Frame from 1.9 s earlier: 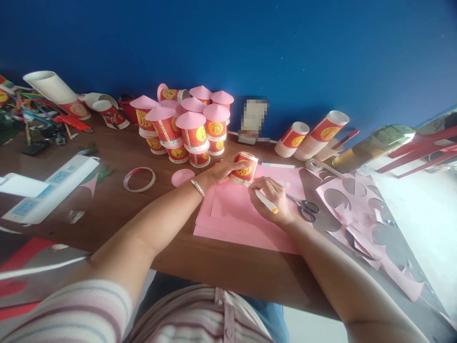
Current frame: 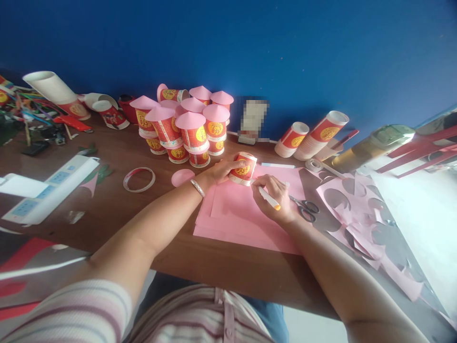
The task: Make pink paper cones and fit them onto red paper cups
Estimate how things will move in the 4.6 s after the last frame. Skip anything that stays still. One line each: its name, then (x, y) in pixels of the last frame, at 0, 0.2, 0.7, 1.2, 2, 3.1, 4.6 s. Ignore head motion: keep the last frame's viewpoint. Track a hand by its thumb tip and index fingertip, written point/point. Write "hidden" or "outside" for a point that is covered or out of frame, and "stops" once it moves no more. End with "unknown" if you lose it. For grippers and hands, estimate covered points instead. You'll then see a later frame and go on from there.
white pen-like tool with yellow end: (268, 197) (268, 198) (268, 197) (268, 198) (264, 206) (265, 200) (263, 206)
right hand: (258, 185)/(256, 191) (258, 185)/(257, 191) (257, 185)/(256, 191) (257, 186)/(255, 192) (252, 191)/(250, 197) (255, 187)/(253, 193) (250, 192)/(247, 198)

